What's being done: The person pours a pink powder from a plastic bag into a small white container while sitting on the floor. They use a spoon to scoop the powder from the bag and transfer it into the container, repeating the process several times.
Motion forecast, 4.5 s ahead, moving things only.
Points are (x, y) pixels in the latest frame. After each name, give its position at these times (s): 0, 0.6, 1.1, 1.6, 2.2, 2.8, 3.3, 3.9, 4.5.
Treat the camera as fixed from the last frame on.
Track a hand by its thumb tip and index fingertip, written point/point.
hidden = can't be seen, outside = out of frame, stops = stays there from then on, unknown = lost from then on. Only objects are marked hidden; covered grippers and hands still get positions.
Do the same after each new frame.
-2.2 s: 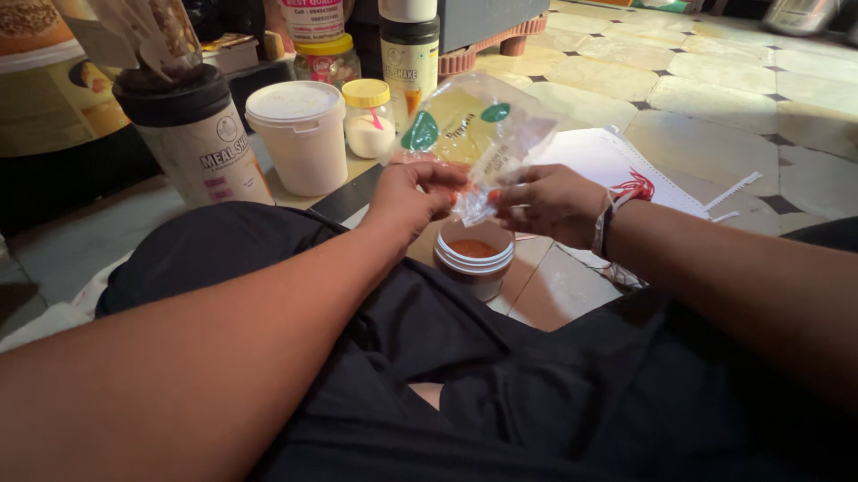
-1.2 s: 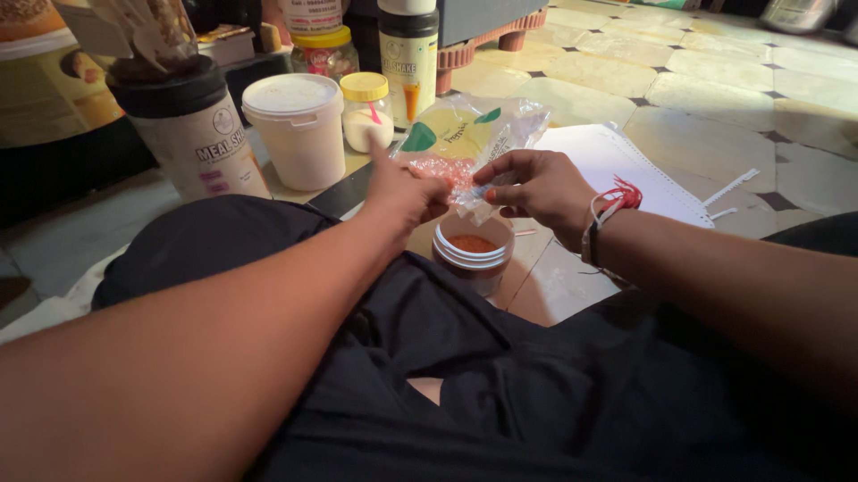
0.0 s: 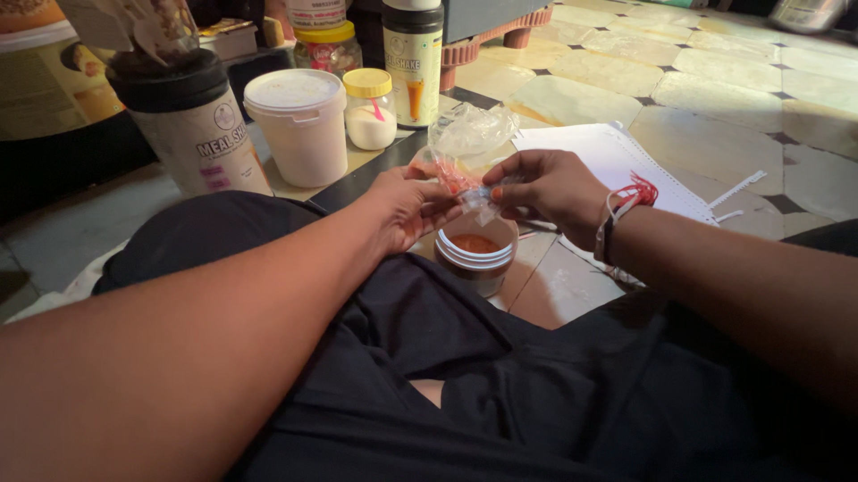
clear plastic bag with yellow and green label: (459, 181) (459, 188) (462, 192) (444, 162) (411, 158) (422, 168) stops
small white glue bottle with dark cap: (539, 224) (539, 224) (539, 224) (539, 224) (531, 224) (552, 184) (544, 193) stops
left hand: (451, 189)/(447, 175) (446, 186)/(418, 164) (446, 182)/(449, 164) (422, 175)/(414, 164) (398, 167)/(392, 165) (398, 168)/(378, 190) (407, 168)/(396, 189) (408, 166)/(399, 189) (407, 160)/(403, 184)
right hand: (498, 195)/(491, 183) (496, 185)/(489, 173) (497, 176)/(489, 166) (587, 143)/(579, 138) (551, 243)/(558, 226) (556, 170)/(566, 161) (552, 179)/(560, 168) (523, 188)/(515, 180) (515, 250)/(517, 235)

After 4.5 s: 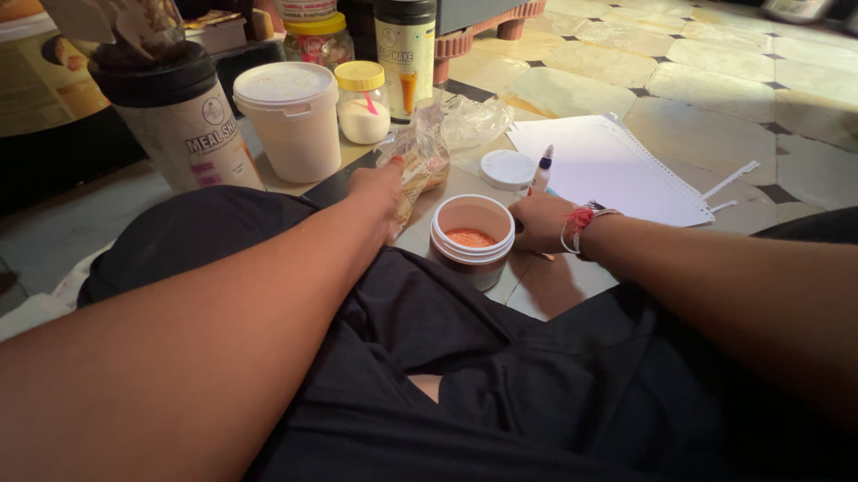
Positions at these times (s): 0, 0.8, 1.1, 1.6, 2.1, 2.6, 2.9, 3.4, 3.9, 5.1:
clear plastic bag with yellow and green label: (417, 161) (409, 165) (405, 159) (445, 153) (454, 165) (460, 177) (459, 182) (429, 192) (431, 183) (439, 117)
left hand: (402, 153)/(398, 178) (392, 145)/(398, 171) (388, 139)/(400, 149) (427, 146)/(435, 146) (442, 154)/(414, 120) (446, 142)/(446, 153) (460, 146)/(448, 163) (409, 142)/(415, 159) (381, 117)/(388, 138) (395, 139)/(401, 140)
right hand: (512, 243)/(513, 228) (530, 207)/(543, 211) (484, 168)/(493, 171) (466, 187)/(462, 140) (488, 158)/(486, 147) (472, 158)/(478, 166) (460, 164)/(462, 158) (448, 174)/(451, 173) (461, 156)/(454, 151) (508, 114)/(505, 117)

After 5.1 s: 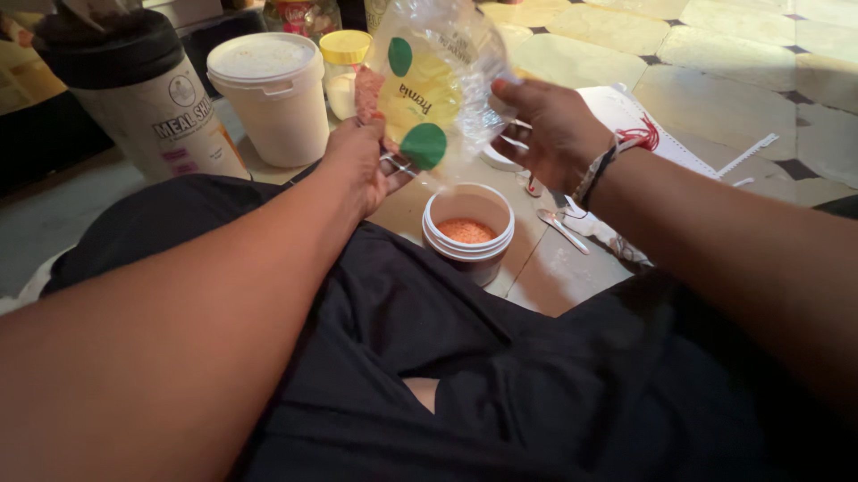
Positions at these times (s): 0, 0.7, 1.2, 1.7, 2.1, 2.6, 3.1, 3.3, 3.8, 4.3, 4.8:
clear plastic bag with yellow and green label: (429, 91) (433, 135) (423, 128) (431, 142) (434, 147) (444, 130) (449, 116) (461, 104) (461, 110) (467, 111) (466, 119)
left hand: (381, 116)/(388, 117) (374, 104)/(378, 115) (393, 137)/(375, 95) (403, 138)/(390, 106) (407, 138)/(392, 159) (406, 158)/(398, 169) (413, 149)/(396, 136) (421, 152)/(392, 116) (420, 154)/(394, 114) (419, 162)/(401, 107) (416, 167)/(413, 132)
right hand: (504, 86)/(500, 90) (492, 139)/(486, 137) (486, 169)/(482, 157) (478, 152)/(481, 156) (481, 152)/(475, 153) (490, 136)/(481, 134) (497, 135)/(486, 132) (503, 136)/(495, 129) (502, 149)/(494, 133) (504, 152)/(495, 143) (501, 152)/(493, 143)

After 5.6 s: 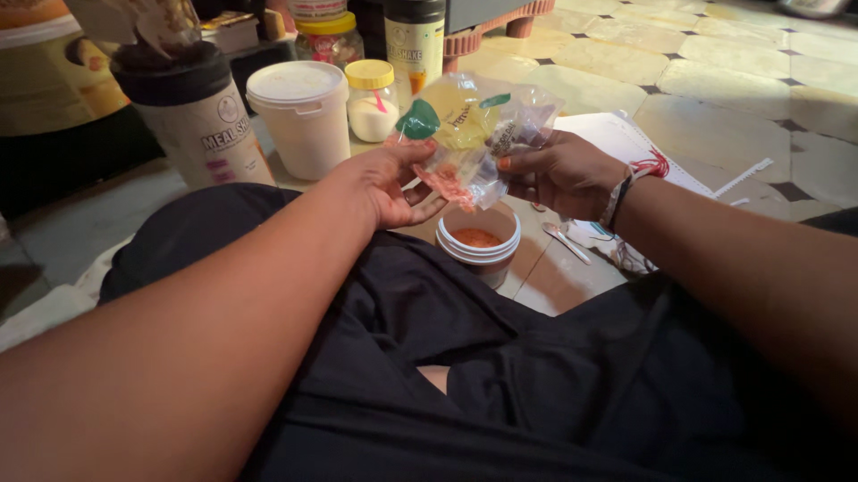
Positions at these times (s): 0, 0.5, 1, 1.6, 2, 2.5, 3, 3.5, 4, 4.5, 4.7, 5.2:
clear plastic bag with yellow and green label: (472, 137) (459, 142) (466, 143) (476, 130) (472, 126) (471, 129) (476, 128) (483, 122) stops
left hand: (430, 147)/(430, 145) (423, 160)/(425, 153) (427, 167)/(427, 158) (424, 165)/(424, 155) (424, 160)/(427, 155) (426, 165)/(423, 152) (443, 179)/(389, 106) (445, 177)/(403, 103) (443, 173)/(403, 94) (445, 171)/(405, 92) stops
right hand: (505, 160)/(494, 145) (499, 148)/(492, 151) (511, 128)/(507, 134) (521, 120)/(510, 120) (519, 117)/(510, 118) (517, 118)/(508, 120) (515, 121)/(503, 117) (520, 117)/(511, 113) stops

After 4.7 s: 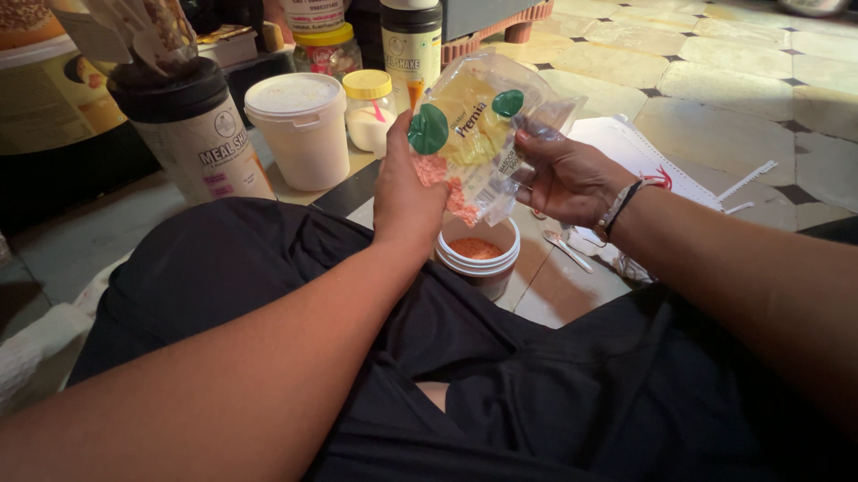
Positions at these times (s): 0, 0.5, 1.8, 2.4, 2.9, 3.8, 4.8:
clear plastic bag with yellow and green label: (484, 134) (484, 134) (480, 136) (471, 170) (467, 176) (466, 175) (450, 178)
left hand: (447, 187)/(404, 111) (444, 184)/(404, 106) (436, 184)/(402, 113) (430, 192)/(412, 156) (430, 200)/(410, 163) (427, 200)/(404, 165) (427, 201)/(402, 166)
right hand: (519, 132)/(510, 125) (518, 131)/(511, 124) (515, 131)/(506, 132) (513, 149)/(503, 166) (570, 288)/(578, 288) (555, 303)/(569, 302) (480, 205)/(486, 210)

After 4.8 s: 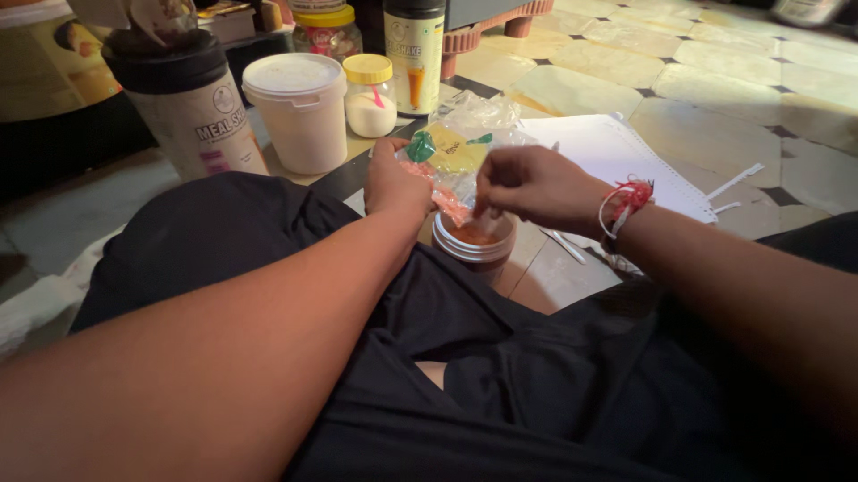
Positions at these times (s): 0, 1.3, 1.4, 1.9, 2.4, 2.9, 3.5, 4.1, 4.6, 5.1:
clear plastic bag with yellow and green label: (453, 163) (465, 149) (471, 152) (479, 148) (480, 142) (483, 135) (471, 122) (475, 118) (474, 108) (468, 118)
left hand: (429, 185)/(406, 149) (436, 165)/(421, 120) (437, 166)/(424, 122) (435, 170)/(412, 122) (433, 181)/(408, 140) (428, 176)/(425, 152) (428, 154)/(424, 152) (401, 143)/(403, 140) (375, 152)/(401, 162) (455, 215)/(457, 216)
right hand: (483, 190)/(488, 196) (509, 164)/(506, 173) (504, 160)/(506, 168) (504, 155)/(494, 154) (505, 157)/(494, 156) (500, 156)/(487, 155) (493, 144)/(485, 135) (493, 138)/(487, 138) (505, 123)/(503, 125) (515, 108)/(507, 106)

